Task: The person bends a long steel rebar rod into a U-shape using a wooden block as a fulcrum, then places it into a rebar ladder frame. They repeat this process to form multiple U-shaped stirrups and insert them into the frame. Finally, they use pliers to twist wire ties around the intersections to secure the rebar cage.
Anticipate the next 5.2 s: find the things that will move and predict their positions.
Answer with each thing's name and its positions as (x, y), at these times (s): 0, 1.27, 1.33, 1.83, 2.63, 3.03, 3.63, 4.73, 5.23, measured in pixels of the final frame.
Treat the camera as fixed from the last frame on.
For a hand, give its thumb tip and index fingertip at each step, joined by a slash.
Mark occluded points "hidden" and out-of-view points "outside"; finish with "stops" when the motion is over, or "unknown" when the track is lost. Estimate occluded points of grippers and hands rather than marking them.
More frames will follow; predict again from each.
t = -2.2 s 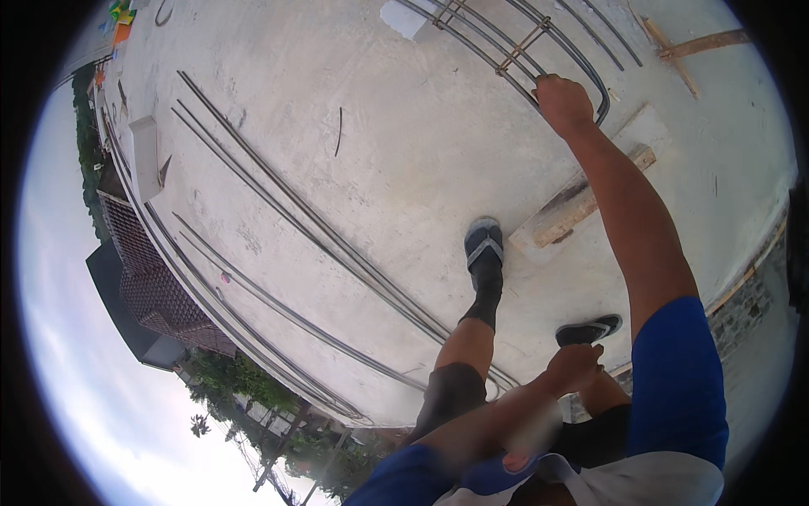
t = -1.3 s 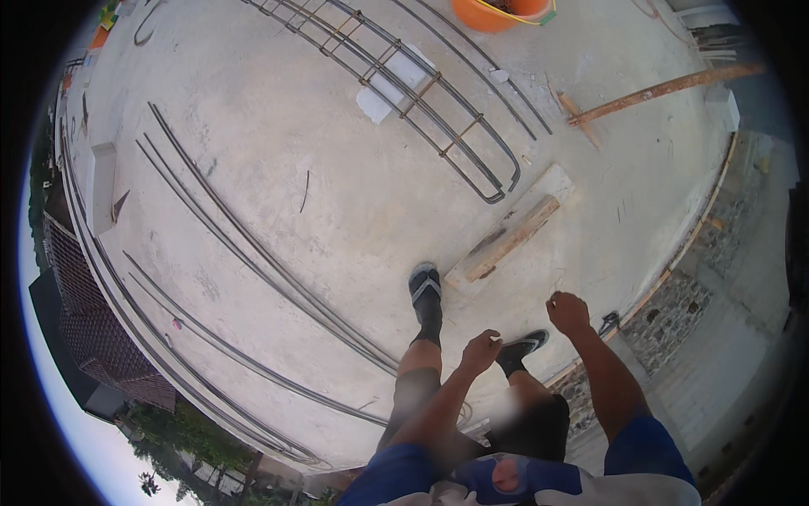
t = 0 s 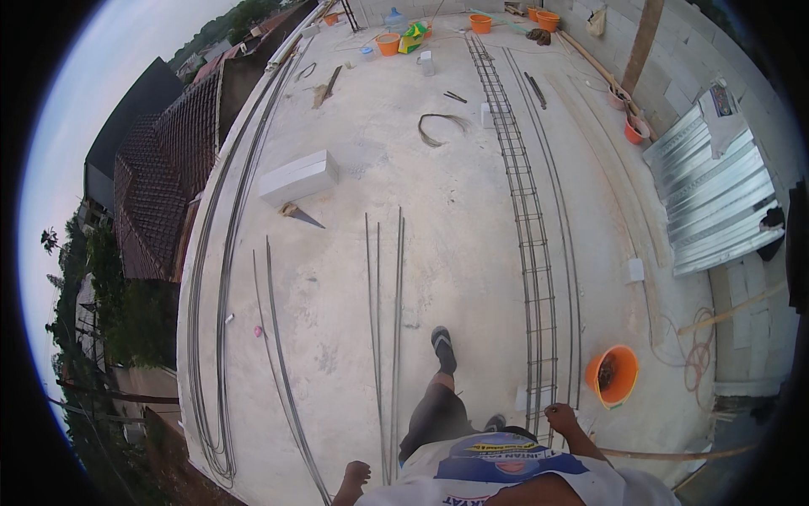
bent bundle of tie wire: (423, 126) (423, 126) (423, 126) (423, 126) (423, 126) (421, 130) (427, 103) (441, 32) (457, 49)
long-handled black pliers: (455, 97) (455, 97) (455, 97) (455, 97) (455, 97) (458, 102) (465, 93) (431, 36) (437, 61)
left hand: (370, 465)/(372, 467) (350, 237)/(353, 239) (349, 219)/(352, 222) (368, 70)/(369, 73) (418, 127)/(414, 127) (420, 127)/(418, 128) (427, 100)/(429, 103) (436, 28)/(436, 34) (444, 48)/(444, 53)
right hand: (547, 413)/(548, 416) (517, 166)/(518, 172) (519, 177)/(520, 183) (480, 147)/(480, 150) (462, 104)/(467, 100) (462, 108)/(467, 107) (464, 98)/(462, 102) (420, 44)/(420, 48) (434, 84)/(436, 88)

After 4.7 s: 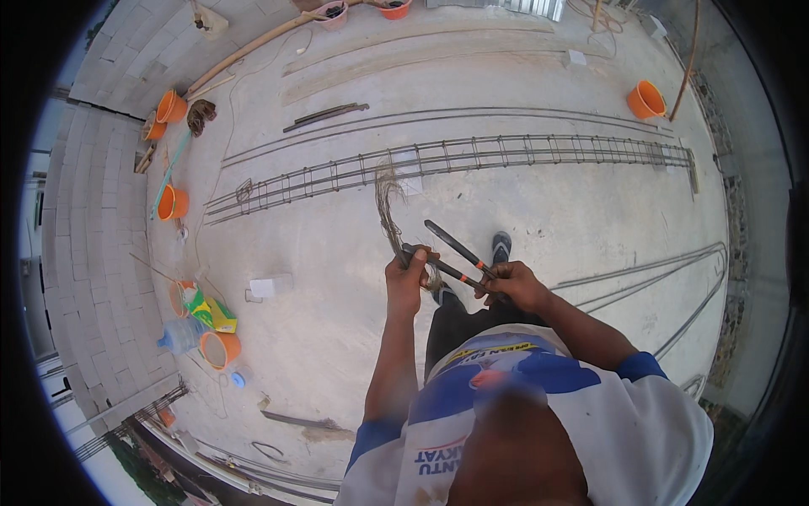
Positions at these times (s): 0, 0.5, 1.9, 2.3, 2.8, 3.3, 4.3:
bent bundle of tie wire: (396, 240) (543, 193) (663, 88) (696, 90) (713, 105) (724, 115) (719, 178)
long-handled black pliers: (458, 263) (556, 241) (669, 123) (694, 116) (715, 129) (728, 139) (719, 230)
single strand of tie wire: hidden hidden (704, 174) (714, 165) (723, 158) (730, 151) hidden
left hand: (424, 249)/(428, 251) (566, 221)/(563, 222) (670, 102)/(664, 105) (696, 103)/(690, 103) unknown
right hand: (487, 285)/(482, 286) (578, 245)/(577, 242) (703, 178)/(696, 174) (756, 155)/(752, 150) (771, 126)/(769, 123) (733, 154)/(729, 155) (724, 232)/(723, 235)

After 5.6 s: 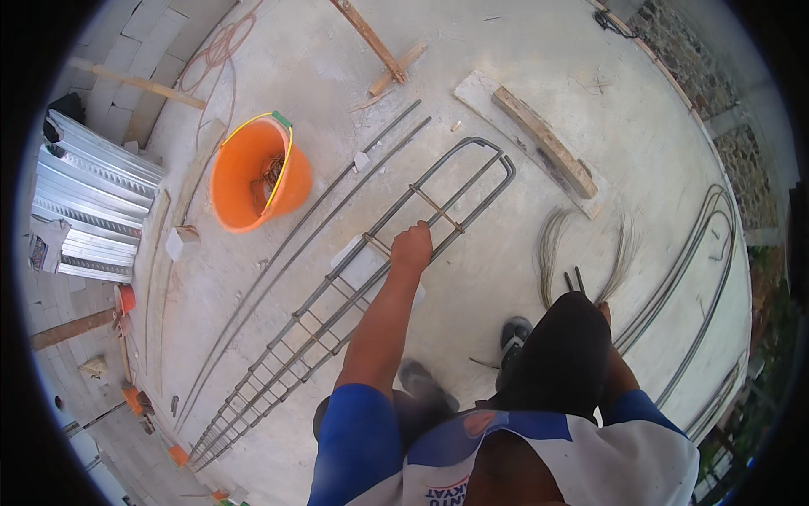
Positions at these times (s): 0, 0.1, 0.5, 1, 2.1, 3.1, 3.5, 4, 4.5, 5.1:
long rebar cage: (344, 297) (341, 301) (334, 306) (325, 311) (336, 312) (338, 308) (339, 306) (339, 303) (336, 308) (332, 308)
single strand of tie wire: hidden hidden hidden hidden hidden (454, 205) (454, 220) (465, 169) (455, 204) (436, 217)
left hand: (421, 236)/(418, 233) (412, 239)/(412, 237) (418, 242)/(416, 239) (416, 236)/(410, 233) (420, 233)/(415, 234) (436, 222)/(432, 219) (437, 223)/(431, 219) (441, 214)/(431, 221) (437, 212)/(426, 218) (433, 216)/(424, 218)
right hand: (595, 305)/(595, 307) (591, 302)/(592, 304) (590, 239)/(587, 240) (598, 174)/(584, 162) (484, 213)/(482, 211) (474, 204)/(473, 202) (473, 206)/(465, 203) (477, 181)/(476, 186) (474, 211)/(477, 209) (444, 211)/(440, 213)

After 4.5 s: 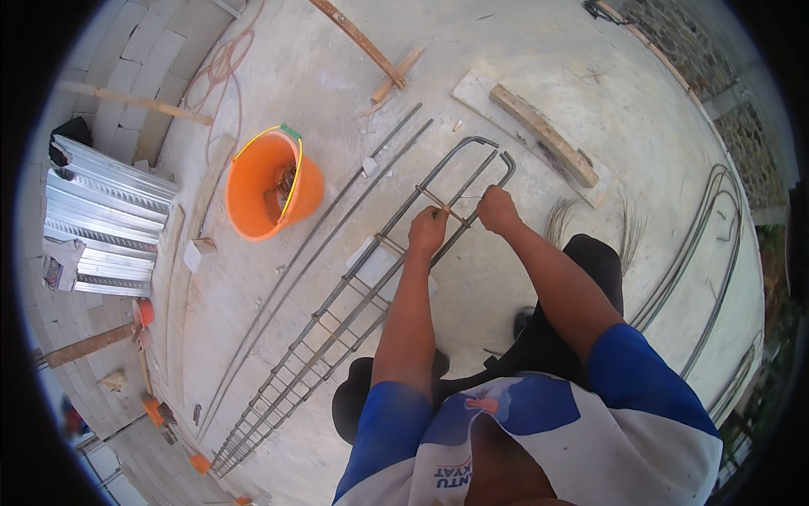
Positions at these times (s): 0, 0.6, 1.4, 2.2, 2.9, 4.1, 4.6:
single strand of tie wire: (465, 199) (447, 211) (454, 206) (442, 205) stops
left hand: (447, 207)/(438, 213) (444, 210)/(436, 213) (451, 191)/(444, 193) (434, 196)/(435, 200) (432, 205)/(435, 210) (450, 233)/(449, 228) (442, 223)/(434, 215)
right hand: (484, 204)/(486, 202) (454, 205)/(451, 208) (459, 205)/(456, 209) (462, 210)/(461, 212) (463, 211)/(464, 210) (455, 203)/(462, 204) (454, 207)/(458, 208)

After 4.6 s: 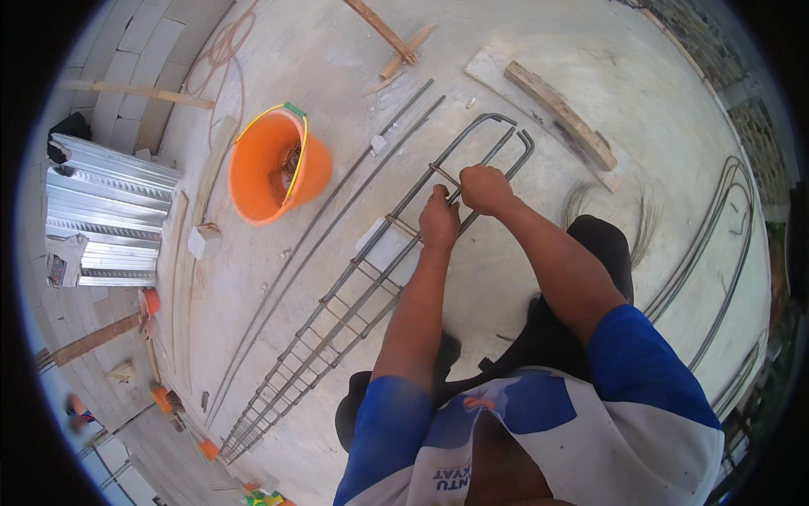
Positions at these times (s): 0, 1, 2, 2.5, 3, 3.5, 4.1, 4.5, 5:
long rebar cage: (367, 278) (365, 282) (363, 281) (365, 282) (364, 282) (358, 285) (384, 260) (379, 268) (368, 289)
long-handled black pliers: hidden hidden hidden hidden hidden hidden hidden (597, 265) (637, 212)
left hand: (456, 204)/(447, 195) (450, 186)/(449, 184) (447, 190)/(450, 184) (452, 203)/(454, 185) (451, 193)/(442, 174) (446, 182)/(444, 157) (438, 192)/(439, 187) (432, 194)/(434, 192) (531, 218)/(512, 186)
right hand: (468, 187)/(472, 188) (472, 185)/(475, 187) (470, 186)/(472, 189) (474, 209)/(470, 203) (469, 195)/(471, 189) (461, 210)/(459, 199) (604, 143)/(597, 116) (599, 282)/(613, 270) (622, 225)/(633, 215)

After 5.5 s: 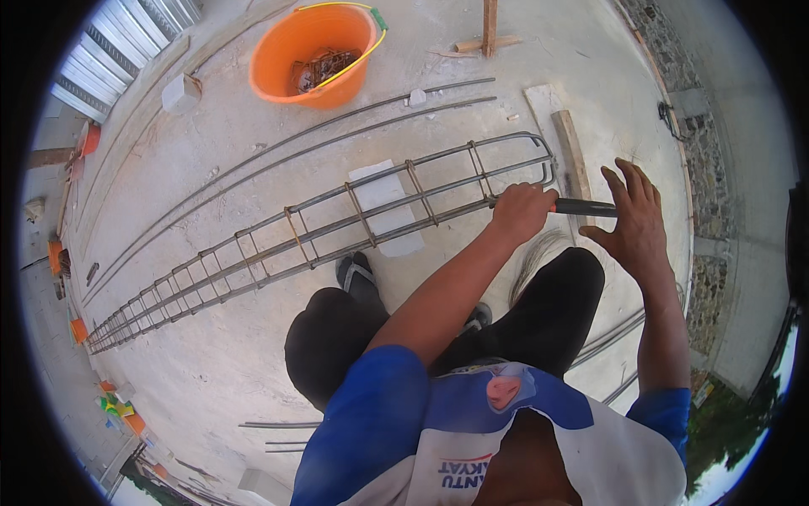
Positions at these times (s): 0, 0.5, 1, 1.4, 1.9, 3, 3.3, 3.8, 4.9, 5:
long rebar cage: (329, 228) (336, 227) (346, 226) (347, 226) (350, 226) (346, 229) (343, 229) stops
long-handled black pliers: (562, 205) (535, 164) (530, 155) (521, 152) (520, 152) (523, 161) (519, 173) (523, 161) (538, 172) (539, 172)
single strand of tie wire: (482, 175) (482, 175) (492, 176) (496, 174) (500, 176) (485, 177) stops
left hand: (544, 206)/(550, 204) (473, 163)/(476, 154) (483, 182)/(490, 181) (486, 175)/(487, 180) (487, 178)/(486, 183) (493, 182)/(492, 184) (490, 182)/(488, 182) (491, 180)/(490, 179) (536, 182)/(533, 173) (534, 177)/(533, 166)
right hand: (586, 222)/(607, 175) (570, 171)/(555, 154) (537, 162)/(524, 133) (529, 162)/(511, 130) (529, 166)/(527, 143) (527, 169)/(532, 151) (533, 183)/(544, 183) (537, 169)/(543, 165) (553, 181)/(554, 172) (558, 175)/(557, 164)

